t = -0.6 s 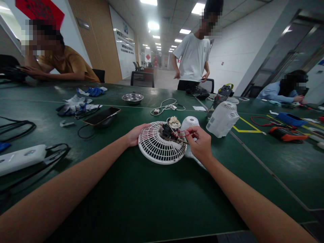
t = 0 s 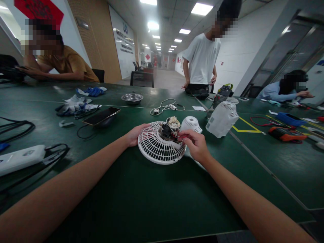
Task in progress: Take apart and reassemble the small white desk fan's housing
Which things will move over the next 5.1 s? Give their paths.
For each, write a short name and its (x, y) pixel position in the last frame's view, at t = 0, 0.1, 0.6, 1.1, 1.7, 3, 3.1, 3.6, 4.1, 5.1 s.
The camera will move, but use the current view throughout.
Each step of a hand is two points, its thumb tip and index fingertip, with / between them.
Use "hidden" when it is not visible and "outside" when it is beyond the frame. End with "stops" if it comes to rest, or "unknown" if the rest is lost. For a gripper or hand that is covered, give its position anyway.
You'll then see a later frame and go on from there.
right hand: (185, 137)/(179, 135) (186, 135)/(179, 134) (183, 136)/(176, 132) (183, 134)/(181, 132) (182, 132)/(184, 133) (179, 135)/(179, 125) (179, 135)/(180, 128) (179, 137)/(180, 135) (182, 135)/(183, 132) (176, 131)/(178, 129)

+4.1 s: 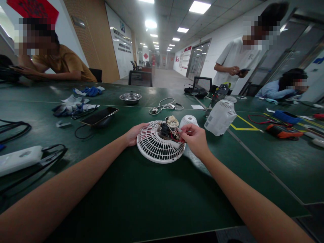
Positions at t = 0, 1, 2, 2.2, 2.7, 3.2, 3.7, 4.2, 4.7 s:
right hand: (181, 134)/(182, 131) (175, 130)/(177, 128) (177, 129)/(177, 125) (176, 129)/(176, 125) (178, 132)/(176, 130) (182, 133)/(178, 136) (181, 130)/(180, 131) (180, 128)/(179, 129) (180, 128)/(180, 128)

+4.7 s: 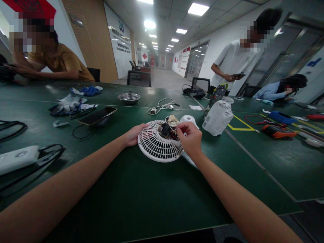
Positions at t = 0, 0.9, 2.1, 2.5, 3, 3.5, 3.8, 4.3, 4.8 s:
white round fan grille with motor: (161, 140) (162, 141) (161, 141) (161, 141) (161, 141) (161, 142) (159, 148) stops
small white domed motor cover: (187, 121) (187, 121) (170, 125) (171, 125) (170, 126) (170, 126) (169, 129) stops
left hand: (149, 126)/(154, 127) (149, 126)/(154, 127) (149, 126)/(154, 126) (149, 126)/(154, 126) (149, 126)/(154, 126) (155, 130)/(157, 120) (160, 136)/(162, 127) (159, 139)/(162, 128) (160, 142)/(163, 129)
right hand: (178, 128)/(179, 128) (193, 122)/(192, 120) (173, 139)/(182, 119) (175, 138)/(181, 119) (175, 138)/(179, 118) (175, 138)/(179, 118) (174, 141)/(176, 121) (173, 141)/(174, 122) (172, 143)/(174, 122)

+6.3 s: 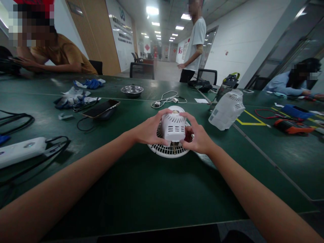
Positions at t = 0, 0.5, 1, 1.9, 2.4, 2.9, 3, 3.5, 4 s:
white round fan grille with motor: (170, 140) (170, 141) (172, 135) (179, 119) (173, 122) (173, 125) stops
small white domed motor cover: (174, 125) (175, 127) (180, 120) (187, 127) (190, 131) (206, 116) (207, 118) stops
left hand: (166, 145)/(172, 112) (168, 148)/(172, 113) (168, 129)/(168, 108) (156, 113)/(156, 110) (161, 122)/(159, 122) (161, 124)/(159, 123) stops
right hand: (181, 142)/(180, 116) (177, 140)/(179, 115) (188, 127)/(190, 107) unknown

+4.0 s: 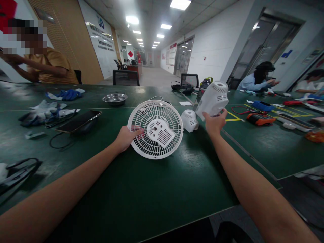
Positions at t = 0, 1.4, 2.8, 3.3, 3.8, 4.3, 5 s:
small white domed motor cover: (189, 121) hidden (181, 118) (179, 121) (175, 121) stops
left hand: (144, 131)/(143, 128) (144, 131)/(143, 128) (144, 131)/(143, 128) (144, 130)/(144, 128) (144, 130)/(144, 128) (144, 130)/(144, 128) (140, 124)/(140, 122)

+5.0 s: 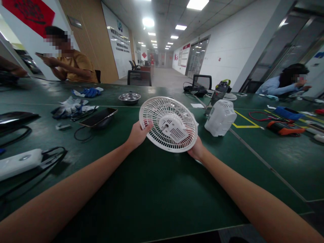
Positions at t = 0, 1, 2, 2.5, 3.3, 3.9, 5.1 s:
white round fan grille with motor: (169, 125) (161, 143) (162, 143) (162, 143) (161, 144) (161, 146) (160, 149)
small white domed motor cover: (191, 124) (191, 124) (185, 118) (184, 118) (169, 126) (170, 129) (170, 132)
left hand: (153, 124)/(153, 122) (151, 127)/(155, 127) (151, 126)/(152, 123) (152, 126)/(152, 123) (152, 126)/(152, 123) (162, 142)/(165, 125) (161, 146)/(166, 126)
right hand: (184, 126)/(178, 127) (177, 140)/(180, 132) (198, 117)/(191, 120) (194, 120)/(192, 118) (177, 139)/(182, 119) (176, 143)/(178, 120) (174, 144)/(177, 122)

